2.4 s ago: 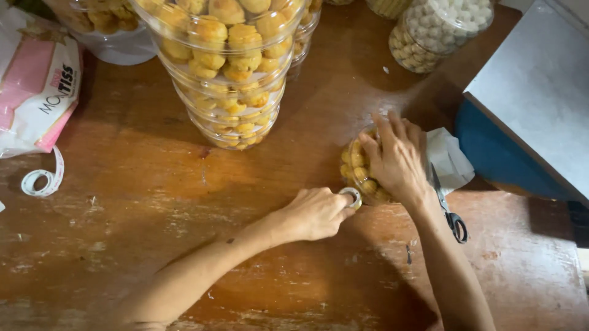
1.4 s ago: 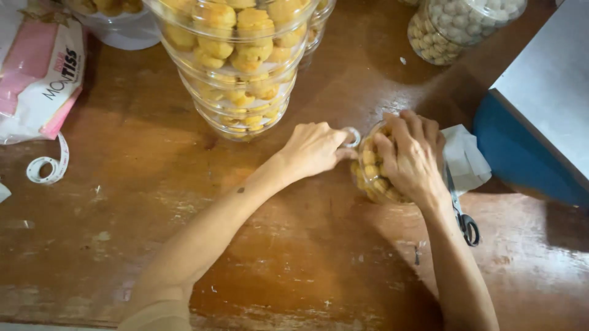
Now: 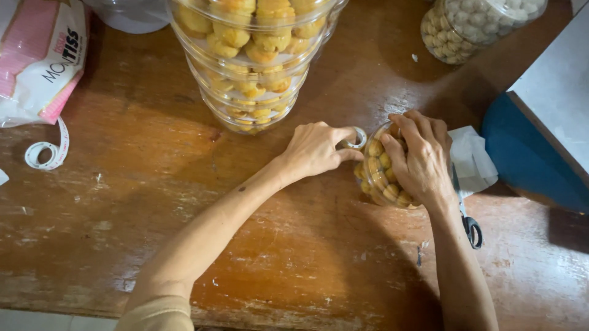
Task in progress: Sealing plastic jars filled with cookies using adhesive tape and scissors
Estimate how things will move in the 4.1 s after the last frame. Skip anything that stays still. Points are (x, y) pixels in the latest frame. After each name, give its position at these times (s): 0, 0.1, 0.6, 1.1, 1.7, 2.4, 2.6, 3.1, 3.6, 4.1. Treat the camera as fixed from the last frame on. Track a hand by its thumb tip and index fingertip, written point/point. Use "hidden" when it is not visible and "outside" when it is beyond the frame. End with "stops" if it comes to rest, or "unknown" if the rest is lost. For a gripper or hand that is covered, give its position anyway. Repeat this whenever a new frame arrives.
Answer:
round clear plastic jar of golden cookies: (395, 166) (395, 166) (398, 181) (392, 168) (389, 167) (387, 166) (388, 166) (386, 166) (388, 178) (397, 175)
small roll of clear adhesive tape: (356, 138) (356, 139) (366, 217) (341, 185) (341, 135) (345, 135) (326, 156) (346, 127) (336, 175) (356, 189)
left hand: (363, 156)/(352, 144) (363, 156)/(352, 146) (374, 238)/(358, 228) (333, 198)/(334, 189) (348, 150)/(335, 144) (349, 151)/(347, 142) (326, 171)/(323, 167) (347, 141)/(343, 134) (338, 195)/(332, 192) (343, 197)/(352, 184)
right hand: (383, 139)/(392, 116) (382, 140)/(391, 118) (399, 163)/(415, 130) (381, 143)/(387, 116) (382, 145)/(389, 117) (381, 142)/(387, 115) (382, 142)/(387, 115) (381, 141)/(388, 115) (361, 151)/(366, 115) (393, 133)/(397, 125)

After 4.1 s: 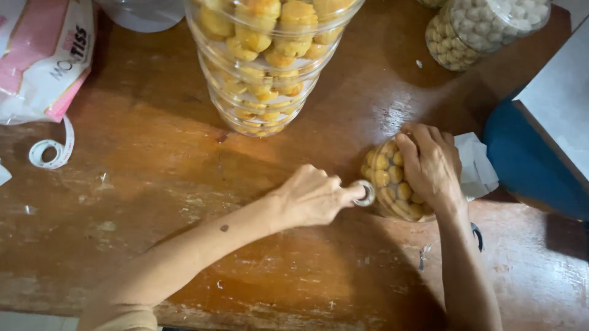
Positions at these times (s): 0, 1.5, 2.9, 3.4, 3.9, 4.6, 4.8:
round clear plastic jar of golden cookies: (401, 179) (378, 188) (382, 193) stops
small roll of clear adhesive tape: (363, 193) (357, 139) (369, 127) (366, 127) (357, 109) (343, 104) (340, 108)
black-handled scissors: (474, 230) (474, 230) (430, 202) (405, 173) (428, 173) (444, 164) (444, 164)
left hand: (350, 201)/(359, 188) (365, 148)/(365, 131) (365, 170)/(372, 133) (363, 167)/(365, 126) (364, 167)/(363, 105) (352, 155)/(351, 101) (351, 151)/(347, 111)
right hand: (400, 138)/(403, 130) (383, 167)/(395, 140) (435, 223)/(428, 193) (416, 191)/(398, 167) (437, 183)/(420, 161) (449, 184)/(446, 160) (448, 186)/(445, 161)

